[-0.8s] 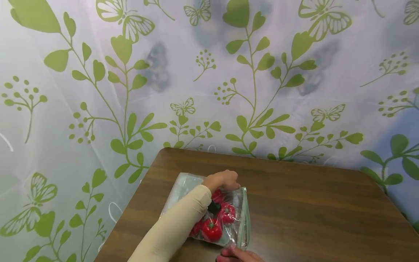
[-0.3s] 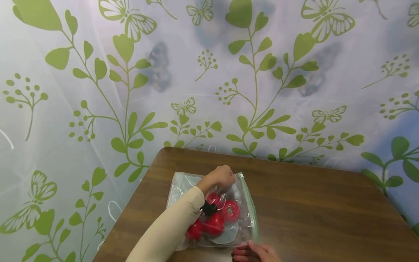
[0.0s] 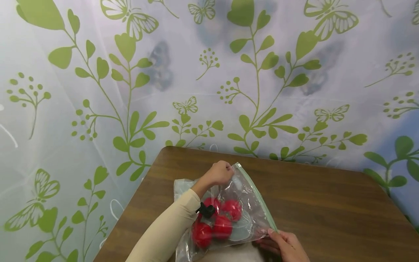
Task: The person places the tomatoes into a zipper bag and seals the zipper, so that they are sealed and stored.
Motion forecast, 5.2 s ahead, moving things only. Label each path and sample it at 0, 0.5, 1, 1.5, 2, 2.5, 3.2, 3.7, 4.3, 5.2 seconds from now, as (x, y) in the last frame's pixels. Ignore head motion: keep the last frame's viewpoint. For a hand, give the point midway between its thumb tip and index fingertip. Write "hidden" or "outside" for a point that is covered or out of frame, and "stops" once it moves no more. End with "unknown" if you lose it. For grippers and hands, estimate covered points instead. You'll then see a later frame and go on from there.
clear zipper bag of tomatoes: (224, 215) (237, 213) (251, 211) (251, 208) (249, 209) (248, 209) (248, 209) (246, 208) (242, 206) (238, 205)
left hand: (234, 175) (233, 168) (238, 167) (238, 164) (241, 166) (241, 167) (239, 166) (237, 162) (226, 154) (221, 157)
right hand: (266, 233) (285, 218) (301, 197) (299, 177) (252, 162) (240, 163) (251, 167) (271, 176) (290, 182) (281, 169)

